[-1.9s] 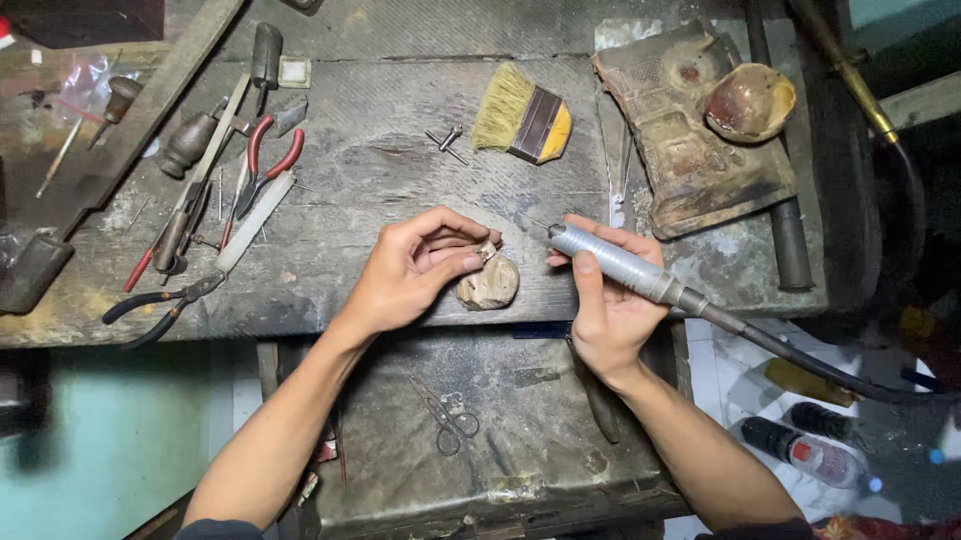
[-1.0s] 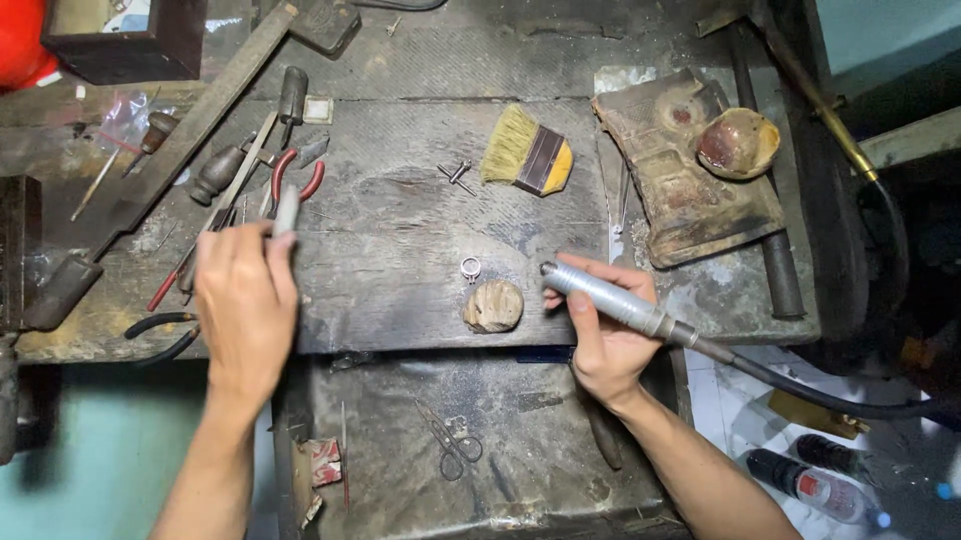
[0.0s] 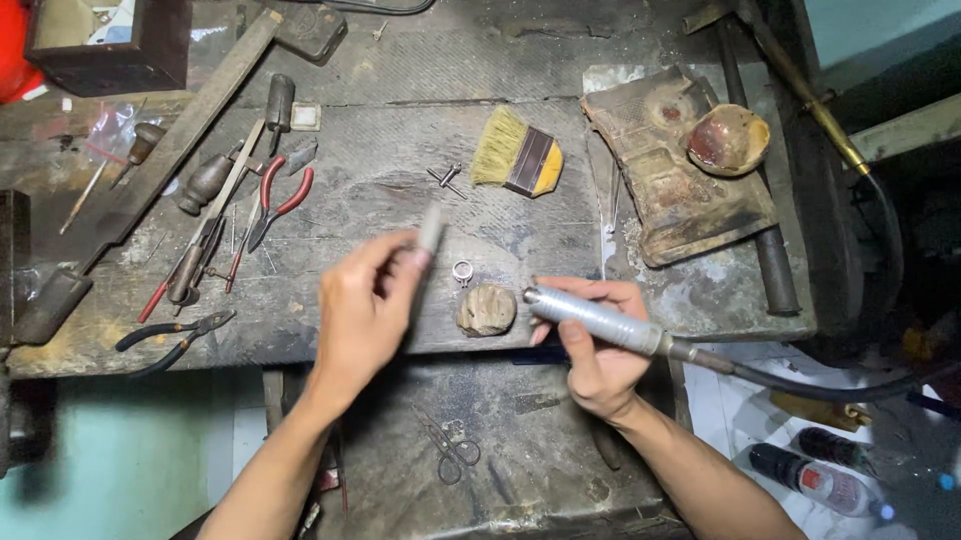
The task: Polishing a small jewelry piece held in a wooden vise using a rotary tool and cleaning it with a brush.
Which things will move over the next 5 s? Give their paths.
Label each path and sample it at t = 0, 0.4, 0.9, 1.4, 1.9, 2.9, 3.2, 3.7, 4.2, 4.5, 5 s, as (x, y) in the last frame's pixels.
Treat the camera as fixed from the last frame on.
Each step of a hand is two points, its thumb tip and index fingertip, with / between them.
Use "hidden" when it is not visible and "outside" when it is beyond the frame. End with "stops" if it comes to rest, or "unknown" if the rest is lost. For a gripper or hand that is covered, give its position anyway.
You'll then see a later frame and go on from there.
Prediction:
silver rotary tool handpiece: (596, 320) (616, 290) (601, 312) (591, 314) (583, 310) (595, 325) stops
small silver ring: (463, 272) (476, 277) (492, 284) (494, 285) (492, 285) (493, 284) (488, 277) (471, 270) stops
white wax stick: (426, 247) (317, 230) stops
left hand: (421, 258)/(418, 240) (470, 280)/(488, 265) (484, 291)/(490, 280) (488, 292)/(486, 288) (491, 291)/(484, 294) (487, 292)/(487, 287) (481, 284)/(489, 262) (459, 259)/(474, 258) stops
right hand: (566, 315)/(582, 293) (583, 279)/(611, 272) (569, 303)/(602, 297) (549, 303)/(584, 298) (532, 301)/(555, 289) (548, 309)/(567, 299) (550, 312)/(572, 301) (559, 310)/(578, 301) (556, 310)/(574, 299) (554, 311)/(572, 300) (569, 310)/(583, 299)

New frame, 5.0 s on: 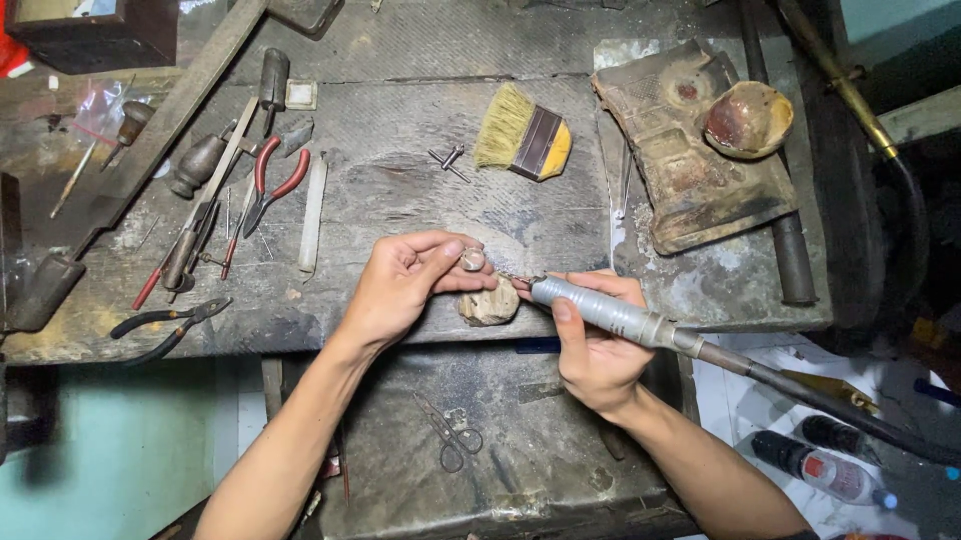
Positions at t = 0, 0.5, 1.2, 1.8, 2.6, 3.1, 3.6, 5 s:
small silver ring: (471, 260) (495, 273) (495, 272) (496, 275) (494, 273) (482, 261) (471, 256) (493, 271)
left hand: (461, 246)/(482, 248) (491, 285)/(494, 268) (491, 278)/(491, 270) (492, 283)/(493, 277) (486, 280)/(491, 272) (470, 257)/(484, 243) (457, 238)/(477, 237) (483, 276)/(492, 266)
right hand: (575, 299)/(590, 287) (567, 292)/(586, 286) (561, 291)/(579, 287) (535, 288)/(558, 279) (566, 293)/(587, 287) (575, 294)/(596, 285) (565, 294)/(586, 285) (563, 289)/(569, 269)

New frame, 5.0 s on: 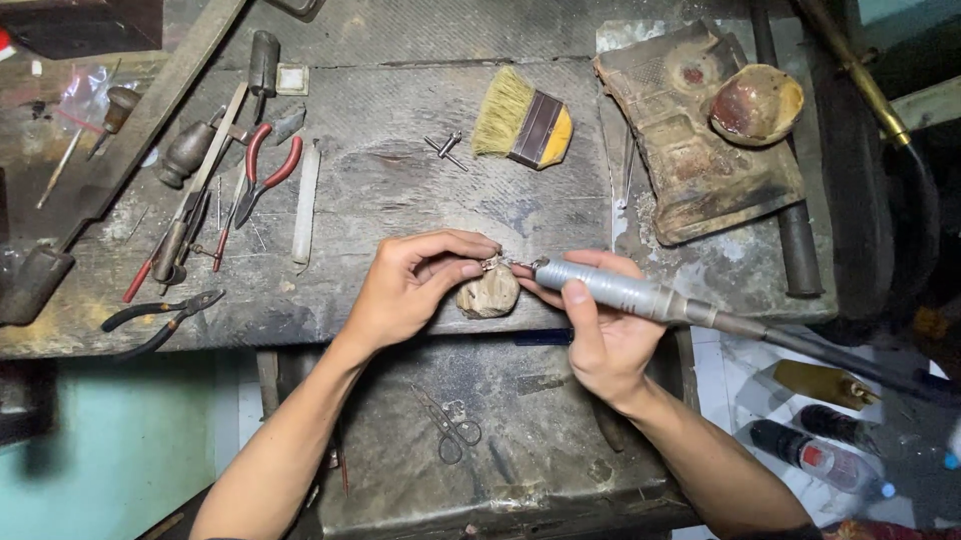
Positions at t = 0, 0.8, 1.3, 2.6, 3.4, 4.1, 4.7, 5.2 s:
right hand: (564, 281)/(570, 261) (553, 286)/(563, 274) (557, 283)/(565, 272) (552, 283)/(565, 276) (555, 285)/(570, 275) (534, 281)/(548, 274) stops

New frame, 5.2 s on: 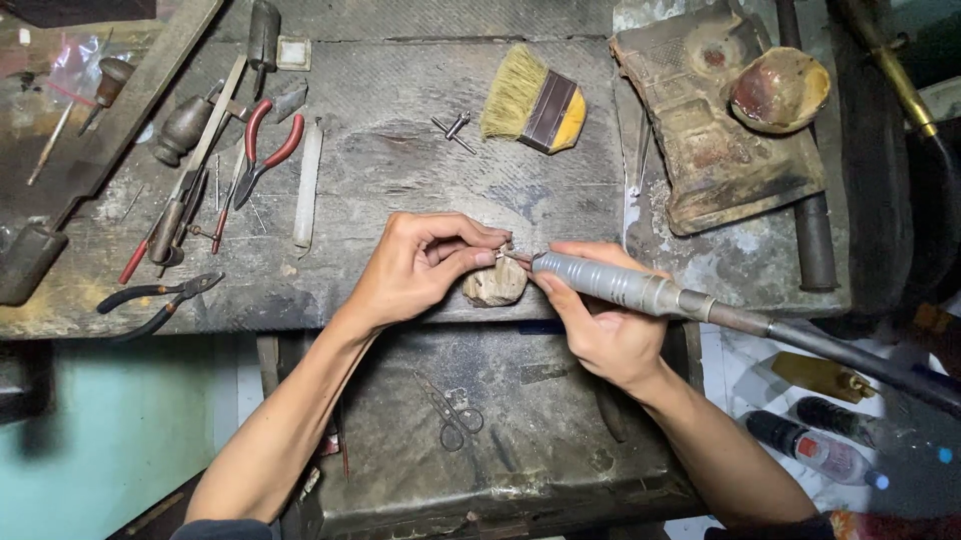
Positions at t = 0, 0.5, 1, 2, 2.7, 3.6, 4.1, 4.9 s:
silver rotary tool handpiece: (605, 282) (601, 283) (668, 289) (615, 283) (598, 286) (622, 287) (604, 287) (603, 281)
right hand: (539, 269)/(555, 261) (535, 271)/(550, 257) (610, 264)/(619, 235) (566, 272)/(604, 264) (545, 277)/(587, 265) (567, 273)/(596, 264) (556, 277)/(585, 266) (542, 272)/(567, 259)

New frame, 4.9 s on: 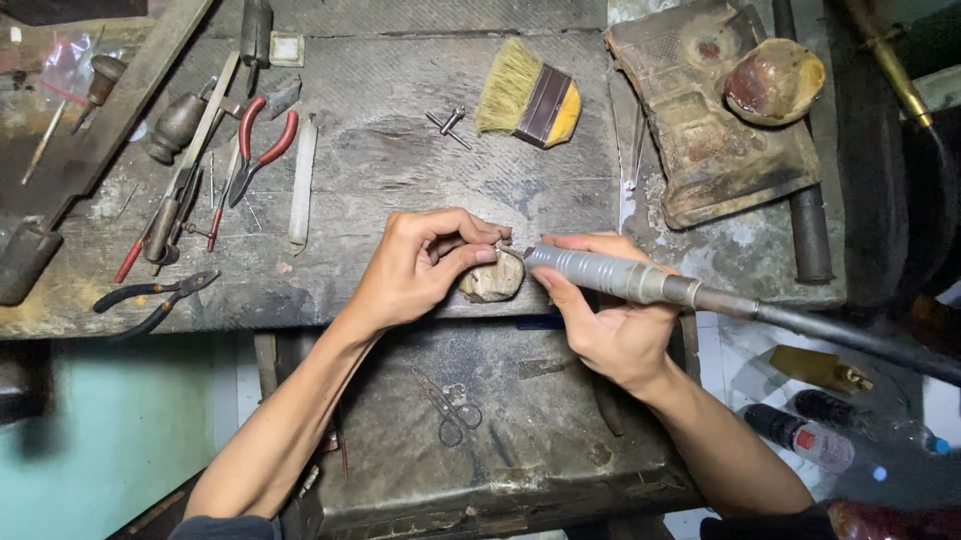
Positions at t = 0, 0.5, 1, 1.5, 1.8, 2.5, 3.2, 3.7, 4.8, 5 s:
silver rotary tool handpiece: (601, 274) (600, 273) (613, 289) (607, 286) (603, 286) (593, 286) (601, 282) (596, 279) (639, 270) (638, 268)
small silver ring: (500, 246) (501, 246) (498, 244) (497, 244) (500, 245) (501, 246) (500, 245) (501, 247) (491, 238) (483, 231)
left hand: (495, 253)/(489, 253) (494, 252)/(489, 252) (493, 251)/(493, 246) (494, 251)/(499, 239) (495, 257)/(493, 248) (496, 258)/(492, 253) (493, 253)/(496, 243) (495, 254)/(495, 247) (486, 247)/(497, 226) (475, 235)/(486, 214)
right hand: (539, 267)/(564, 253) (536, 266)/(556, 252) (548, 273)/(573, 258) (544, 271)/(570, 257) (545, 271)/(571, 260) (532, 272)/(557, 255) (543, 269)/(567, 255) (528, 269)/(549, 250) (586, 254)/(612, 242) (589, 254)/(612, 240)

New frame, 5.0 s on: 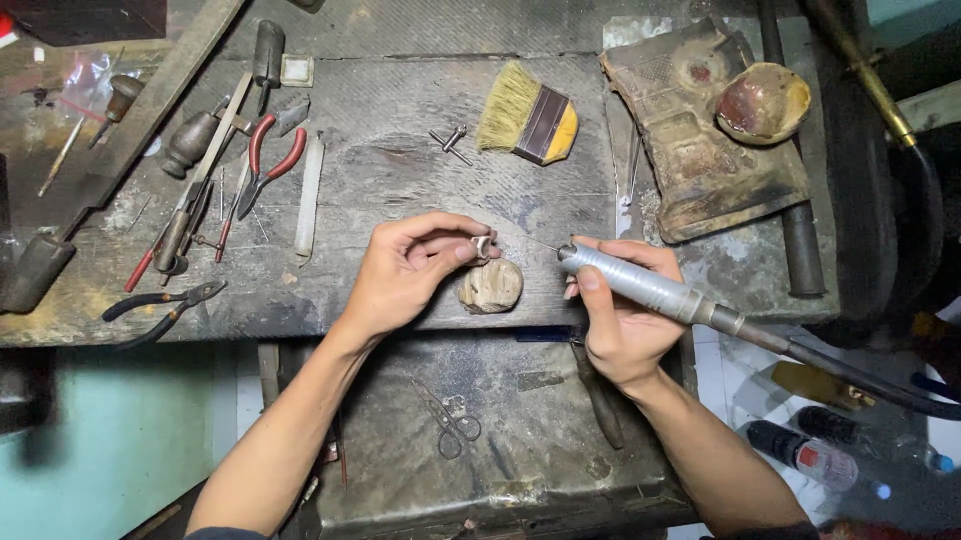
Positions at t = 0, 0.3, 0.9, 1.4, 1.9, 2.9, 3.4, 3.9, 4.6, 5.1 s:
silver rotary tool handpiece: (632, 282) (631, 281) (627, 281) (622, 282) (627, 265) (595, 297) (594, 298) (593, 299) (593, 291) (589, 291)
small silver ring: (482, 246) (476, 241) (471, 240) (469, 238) (490, 255) (495, 260) stops
left hand: (474, 249)/(485, 229) (463, 232)/(479, 226) (457, 225)/(477, 227) (455, 221)/(479, 228) (488, 266)/(494, 227) (489, 268)/(494, 257) stops
right hand: (584, 268)/(607, 255) (582, 266)/(607, 253) (580, 268)/(606, 257) (574, 270)/(601, 257) (600, 265)/(634, 231) (554, 287)/(584, 282) (553, 285)/(587, 281) (542, 285)/(568, 275) (537, 278)/(558, 266) (529, 280)/(549, 267)

